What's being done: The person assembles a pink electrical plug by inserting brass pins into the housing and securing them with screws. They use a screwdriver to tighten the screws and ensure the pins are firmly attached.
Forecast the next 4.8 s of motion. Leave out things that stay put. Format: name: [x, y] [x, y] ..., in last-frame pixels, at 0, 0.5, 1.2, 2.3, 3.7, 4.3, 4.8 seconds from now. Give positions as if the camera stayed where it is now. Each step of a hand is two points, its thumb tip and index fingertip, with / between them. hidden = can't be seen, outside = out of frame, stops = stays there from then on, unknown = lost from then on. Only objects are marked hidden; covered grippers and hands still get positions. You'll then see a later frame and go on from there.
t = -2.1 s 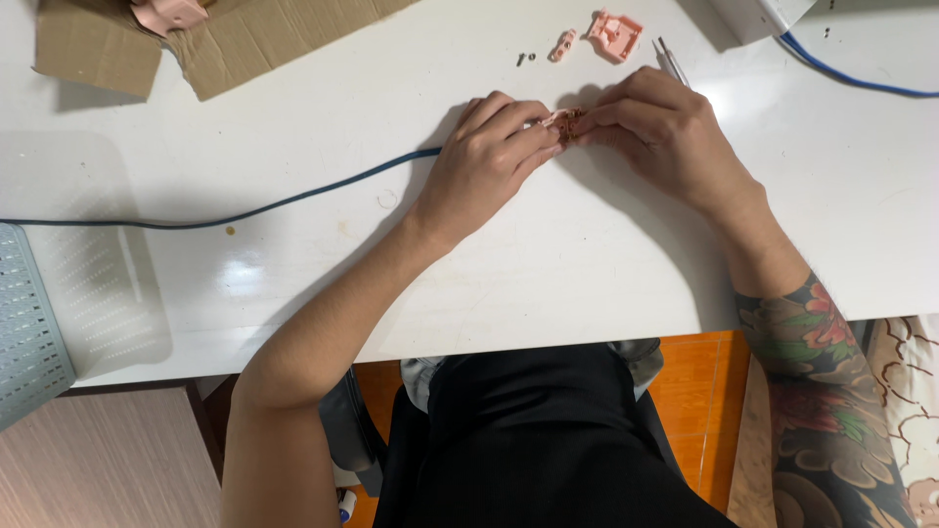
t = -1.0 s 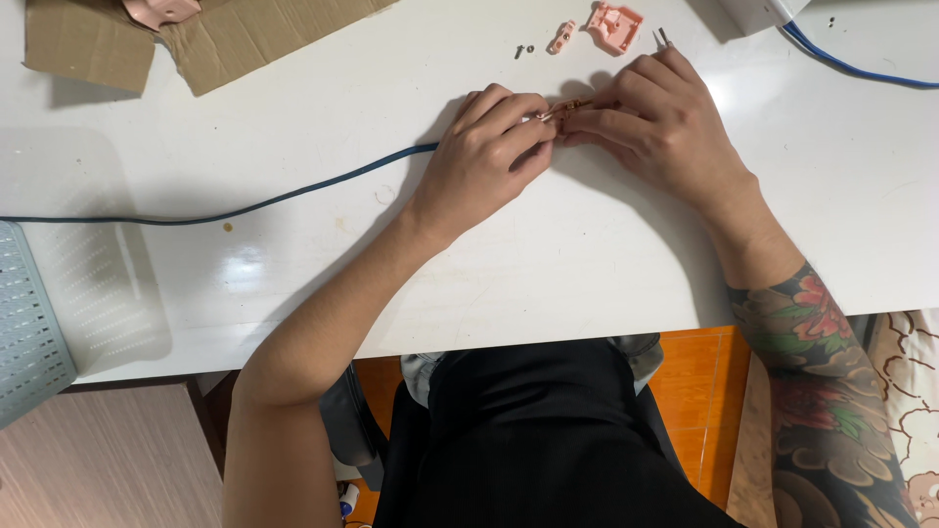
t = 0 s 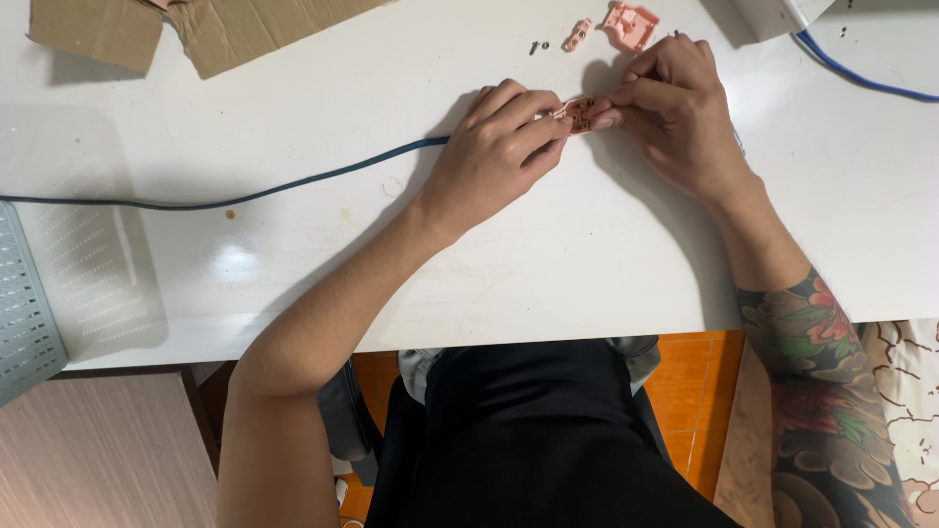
right hand: [595, 106]/[602, 100] [582, 120]/[590, 110] [590, 116]/[577, 115] [573, 127]/[573, 120] [588, 116]/[582, 106] [577, 119]/[584, 111] [575, 119]/[601, 109]

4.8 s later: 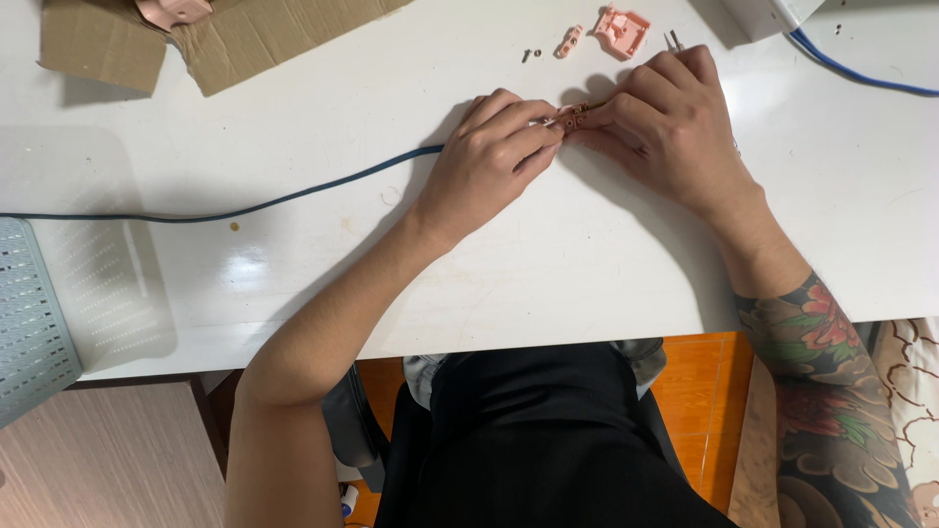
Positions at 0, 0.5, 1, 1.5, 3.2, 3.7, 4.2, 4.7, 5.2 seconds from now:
clear-handled tester screwdriver: [707, 95] [707, 95] [707, 95] [707, 95] hidden [703, 97] [758, 118] [688, 129] [638, 117]
left hand: [558, 133]/[554, 139] [552, 134]/[554, 140] [555, 133]/[554, 142] [554, 133]/[554, 142] [555, 135]/[555, 140] [555, 127]/[555, 133] [577, 132]/[559, 115] [575, 115]/[557, 116] [575, 103]/[552, 114]
right hand: [569, 124]/[595, 114] [581, 130]/[591, 110] [573, 120]/[577, 114] [578, 125]/[574, 119] unknown

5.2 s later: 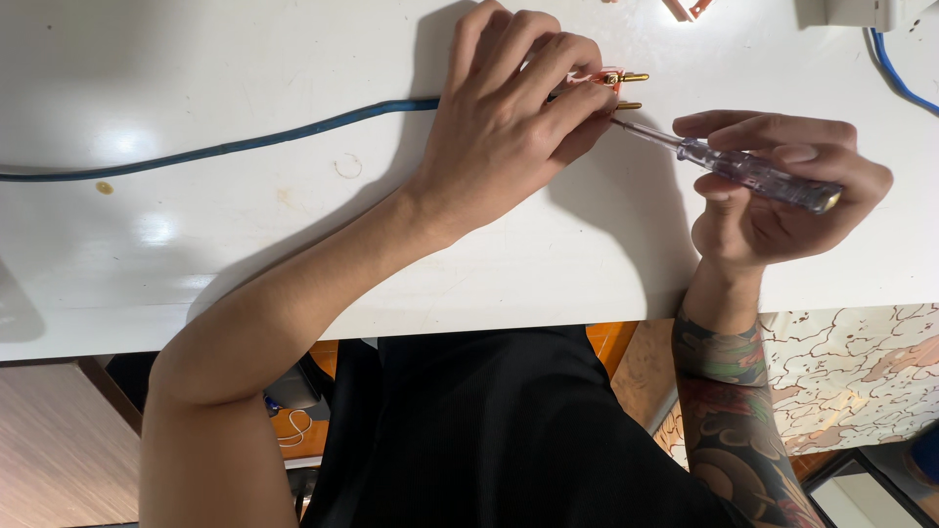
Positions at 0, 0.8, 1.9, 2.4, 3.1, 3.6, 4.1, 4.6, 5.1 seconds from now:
pink plug body with brass pins: [605, 88] [606, 90] [602, 92] [600, 89] [597, 90] [596, 94] [606, 90] [620, 86] [624, 86]
clear-handled tester screwdriver: [720, 161] [701, 172] [668, 177] [659, 159] [650, 166] [730, 134] [755, 114] [802, 93] [807, 91]
left hand: [622, 88]/[590, 98] [621, 85]/[593, 100] [612, 86]/[584, 102] [600, 77]/[580, 93] [601, 83]/[575, 100] [603, 87]/[573, 103] [599, 71]/[581, 108] [616, 77]/[616, 102] [623, 82]/[614, 107]
right hand: [720, 184]/[797, 156] [693, 188]/[758, 178] [691, 196]/[710, 217] [729, 181]/[739, 173] [697, 195]/[730, 189] [791, 147]/[794, 123] [809, 122]/[831, 86] [819, 99]/[880, 70] [809, 94]/[873, 66]

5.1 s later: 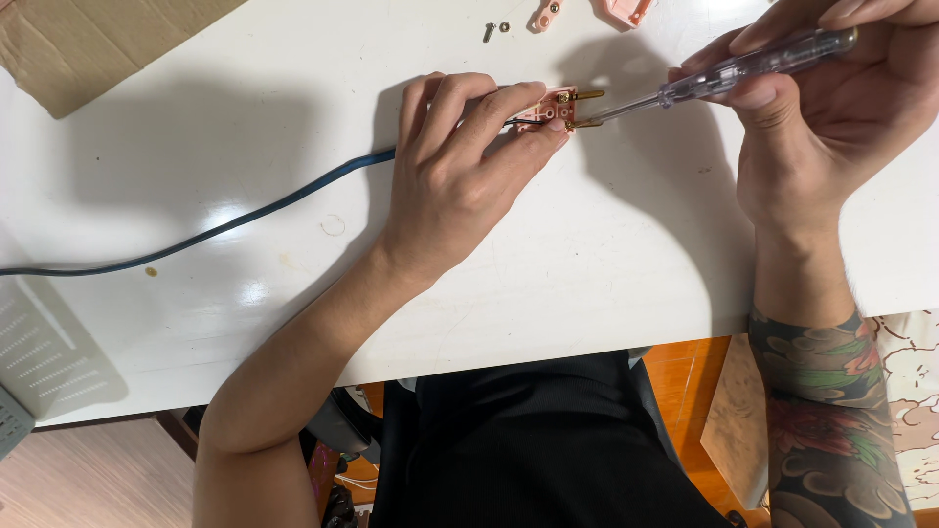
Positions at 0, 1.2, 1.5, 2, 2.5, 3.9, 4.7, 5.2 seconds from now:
clear-handled tester screwdriver: [714, 81] [711, 77] [711, 78] [712, 81] [708, 90] [684, 136] [710, 113] [693, 128]
left hand: [553, 105]/[551, 131] [557, 110]/[553, 130] [558, 113]/[553, 129] [558, 114]/[550, 132] [560, 116]/[550, 131] [554, 117]/[536, 142] [566, 107]/[547, 122] [574, 110]/[553, 116]
right hand: [751, 77]/[829, 30] [760, 75]/[834, 39] [759, 77]/[839, 43] [755, 81]/[842, 41] [724, 89]/[843, 43] [683, 130]/[752, 102] [710, 116]/[802, 61] [689, 131]/[769, 84]

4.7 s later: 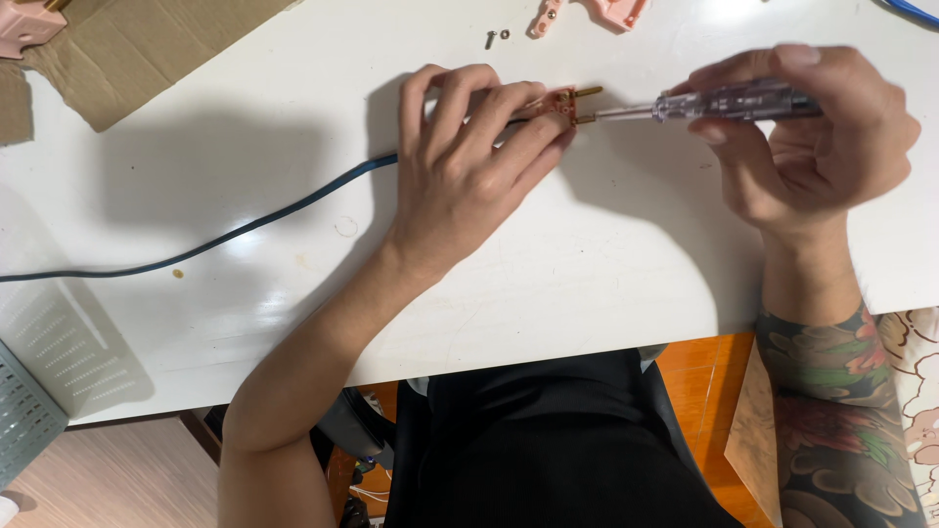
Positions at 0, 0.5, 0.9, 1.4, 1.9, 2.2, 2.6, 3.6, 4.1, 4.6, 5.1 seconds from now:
clear-handled tester screwdriver: [703, 106] [687, 120] [672, 134] [666, 142] [701, 120] [702, 99] [675, 95] [619, 99] [608, 100] [586, 117] [688, 86]
left hand: [565, 106]/[546, 119] [572, 108]/[552, 114] [577, 121]/[549, 116] [567, 111]/[555, 116] [569, 111]/[548, 117] [582, 120]/[553, 92] [574, 111]/[532, 111] [573, 121]/[555, 97] [573, 116]/[555, 96] [573, 120]/[550, 97] [569, 115]/[543, 93]
right hand: [704, 109]/[787, 51] [684, 124]/[757, 74] [669, 129]/[730, 116] [658, 145]/[718, 137] [705, 115]/[760, 87] [713, 98]/[814, 68] [670, 90]/[753, 60] [628, 95]/[623, 49] [593, 118]/[608, 75] [586, 126]/[586, 99] [625, 115]/[606, 101]

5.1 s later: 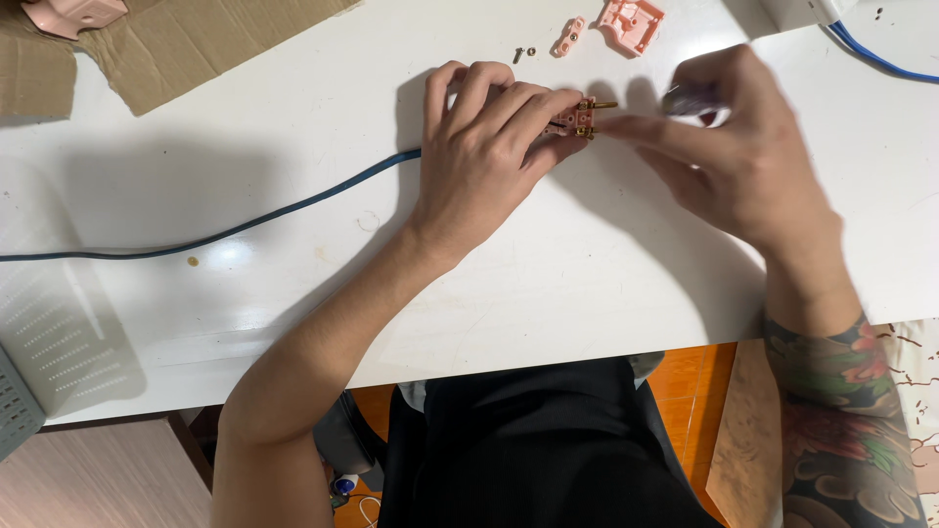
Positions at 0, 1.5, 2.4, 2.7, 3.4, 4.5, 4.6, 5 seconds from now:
clear-handled tester screwdriver: [693, 100] [674, 76] [678, 81] [678, 83] [781, 59] [677, 133] stops
left hand: [587, 121]/[567, 99] [585, 148]/[565, 90] [548, 118]/[544, 119] [545, 114]/[551, 120] [535, 109]/[548, 126] [551, 116]/[564, 117] stops
right hand: [635, 125]/[620, 111] [581, 130]/[592, 104] [575, 118]/[580, 95] [575, 114]/[581, 97] [756, 63]/[781, 51] [679, 146]/[721, 115] [676, 146]/[718, 117] [674, 149]/[716, 121]

